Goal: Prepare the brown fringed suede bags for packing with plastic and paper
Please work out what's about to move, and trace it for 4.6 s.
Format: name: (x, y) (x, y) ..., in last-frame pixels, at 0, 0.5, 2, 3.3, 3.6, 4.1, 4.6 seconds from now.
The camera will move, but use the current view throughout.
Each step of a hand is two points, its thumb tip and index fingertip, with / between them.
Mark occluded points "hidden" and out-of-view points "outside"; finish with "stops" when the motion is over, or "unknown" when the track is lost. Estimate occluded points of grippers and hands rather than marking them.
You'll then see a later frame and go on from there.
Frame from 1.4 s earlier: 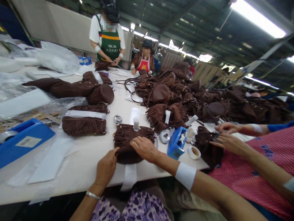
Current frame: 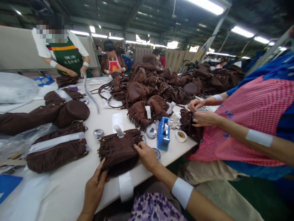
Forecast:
left hand: (107, 170)/(104, 160) (106, 169)/(106, 162) (103, 166)/(105, 159) (120, 156)/(120, 145) (121, 144)/(113, 135) (121, 150)/(113, 140) (118, 146)/(111, 137)
right hand: (138, 152)/(134, 145) (134, 157)/(133, 144) (129, 176)/(124, 167) (124, 145)/(129, 134) (124, 145)/(129, 133) (124, 145)/(132, 133) (125, 146)/(132, 134)

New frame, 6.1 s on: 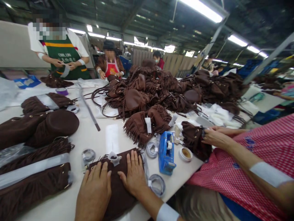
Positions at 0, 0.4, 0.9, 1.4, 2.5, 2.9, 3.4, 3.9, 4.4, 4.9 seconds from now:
left hand: (111, 177)/(108, 165) (117, 179)/(108, 165) (116, 179)/(106, 165) (115, 179)/(106, 166) (114, 177)/(106, 164) (113, 182)/(106, 168) (107, 186)/(104, 172) outside/(119, 210) outside/(115, 220) (103, 217)/(109, 214)
right hand: (120, 173)/(128, 154) (125, 167)/(135, 151) (121, 171)/(129, 153) (120, 175)/(126, 157) (121, 170)/(130, 152) (119, 177)/(126, 159) (121, 184)/(124, 166) (127, 197)/(115, 194) (118, 209)/(104, 197) (115, 199)/(104, 196)

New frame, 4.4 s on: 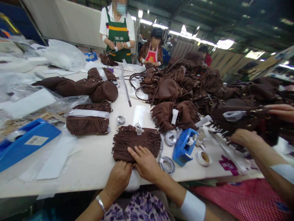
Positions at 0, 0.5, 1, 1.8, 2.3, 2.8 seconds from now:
left hand: (130, 169)/(132, 169) (126, 162)/(129, 163) (123, 161)/(125, 166) (133, 167)/(133, 151) (134, 169)/(134, 153) (132, 165)/(134, 152)
right hand: (136, 163)/(130, 149) (135, 156)/(128, 150) (138, 158)/(129, 151) (134, 172)/(134, 150) (135, 176)/(136, 152) (146, 159)/(142, 145)

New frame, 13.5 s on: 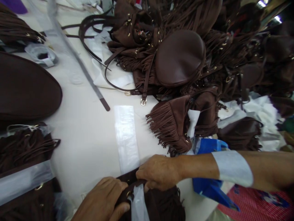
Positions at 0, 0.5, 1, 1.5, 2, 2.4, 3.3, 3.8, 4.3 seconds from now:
brown fringed suede bag: (145, 200) (149, 204) outside outside outside outside outside outside outside
left hand: (129, 202)/(130, 190) (116, 193)/(128, 179) (119, 187)/(127, 176) (128, 186)/(122, 182) outside outside outside (78, 213)/(85, 199) outside
right hand: (147, 192)/(144, 184) (142, 186)/(139, 175) (139, 184)/(134, 173) (148, 182)/(139, 173) (149, 186)/(141, 177) (156, 214)/(146, 190) (152, 216)/(144, 216) (152, 214)/(143, 214) (152, 219)/(145, 215)

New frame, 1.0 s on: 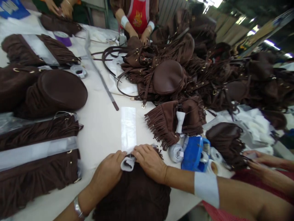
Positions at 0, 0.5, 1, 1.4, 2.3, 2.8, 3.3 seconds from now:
brown fringed suede bag: (132, 190) (132, 199) (136, 202) (134, 206) (131, 202) (129, 192) (131, 197)
left hand: (120, 162)/(127, 156) (128, 161)/(123, 160) (139, 203)/(135, 182) (138, 207)/(136, 184) outside/(136, 194) (92, 172)/(97, 165) (88, 177)/(88, 179)
right hand: (135, 160)/(133, 153) (142, 161)/(136, 154) (143, 163)/(137, 156) (145, 173)/(140, 161) (143, 189)/(137, 182) (144, 188)/(137, 180) (143, 191)/(138, 181)

